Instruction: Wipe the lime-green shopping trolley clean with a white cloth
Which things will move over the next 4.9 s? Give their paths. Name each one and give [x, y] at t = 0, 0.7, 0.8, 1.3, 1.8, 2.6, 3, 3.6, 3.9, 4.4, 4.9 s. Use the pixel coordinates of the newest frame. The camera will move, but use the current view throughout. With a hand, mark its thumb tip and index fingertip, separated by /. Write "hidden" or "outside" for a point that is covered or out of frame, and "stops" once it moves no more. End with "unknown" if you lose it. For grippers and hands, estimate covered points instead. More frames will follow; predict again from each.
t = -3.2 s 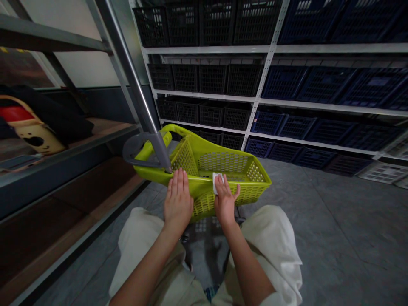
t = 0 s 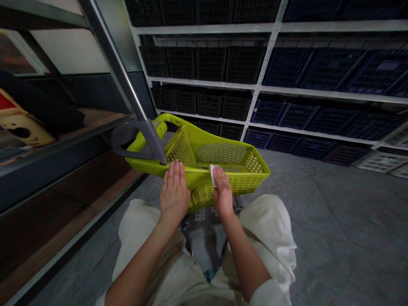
white cloth: [213, 175] [193, 174] [205, 175] [185, 171] [220, 175] [220, 176] [226, 175] [185, 171] [205, 174] [184, 171] [224, 174]
right hand: [218, 190]/[212, 168] [201, 188]/[192, 166] [211, 189]/[204, 168] [195, 182]/[187, 165] [225, 187]/[218, 169] [225, 187]/[218, 169] [230, 187]/[224, 169] [193, 182]/[187, 165] [212, 187]/[204, 167] [192, 181]/[185, 164] [228, 186]/[222, 168]

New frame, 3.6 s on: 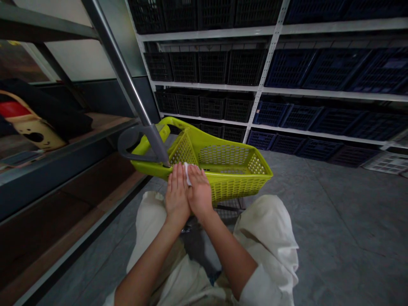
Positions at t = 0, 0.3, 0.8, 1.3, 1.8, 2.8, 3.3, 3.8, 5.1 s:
white cloth: [187, 173] [207, 176] [187, 173] [226, 176] [200, 175] [226, 177] [195, 174] [229, 178] [212, 176]
right hand: [196, 184]/[189, 167] [214, 189]/[206, 169] [194, 183]/[187, 167] [230, 188]/[224, 171] [208, 187]/[199, 169] [232, 189]/[225, 171] [203, 187]/[195, 168] [234, 190]/[228, 171] [219, 189]/[211, 170]

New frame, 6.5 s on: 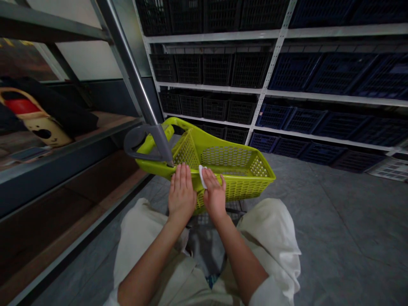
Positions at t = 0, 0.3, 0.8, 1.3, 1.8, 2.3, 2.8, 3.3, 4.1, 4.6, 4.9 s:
white cloth: [202, 176] [230, 178] [204, 176] [206, 175] [229, 179] [196, 174] [215, 176] [226, 179] [230, 180] [201, 176] [233, 179]
right hand: [210, 189]/[201, 170] [233, 189]/[227, 173] [212, 188]/[204, 170] [213, 187]/[206, 169] [234, 190]/[227, 173] [204, 186]/[194, 169] [220, 187]/[214, 170] [233, 191]/[225, 173] [234, 193]/[228, 173] [209, 189]/[201, 170] [236, 191]/[231, 173]

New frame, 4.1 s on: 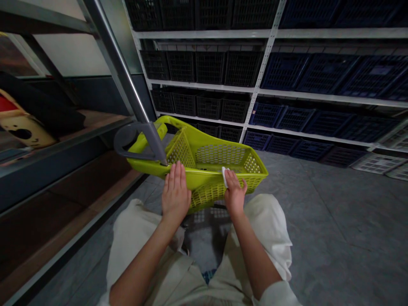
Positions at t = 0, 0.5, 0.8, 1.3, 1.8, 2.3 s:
white cloth: [224, 177] [195, 174] [227, 176] [204, 175] [186, 172] [225, 177]
right hand: [229, 190]/[222, 171] [203, 187]/[195, 168] [231, 188]/[225, 170] [212, 187]/[203, 169] [197, 184]/[188, 167] [231, 189]/[224, 171]

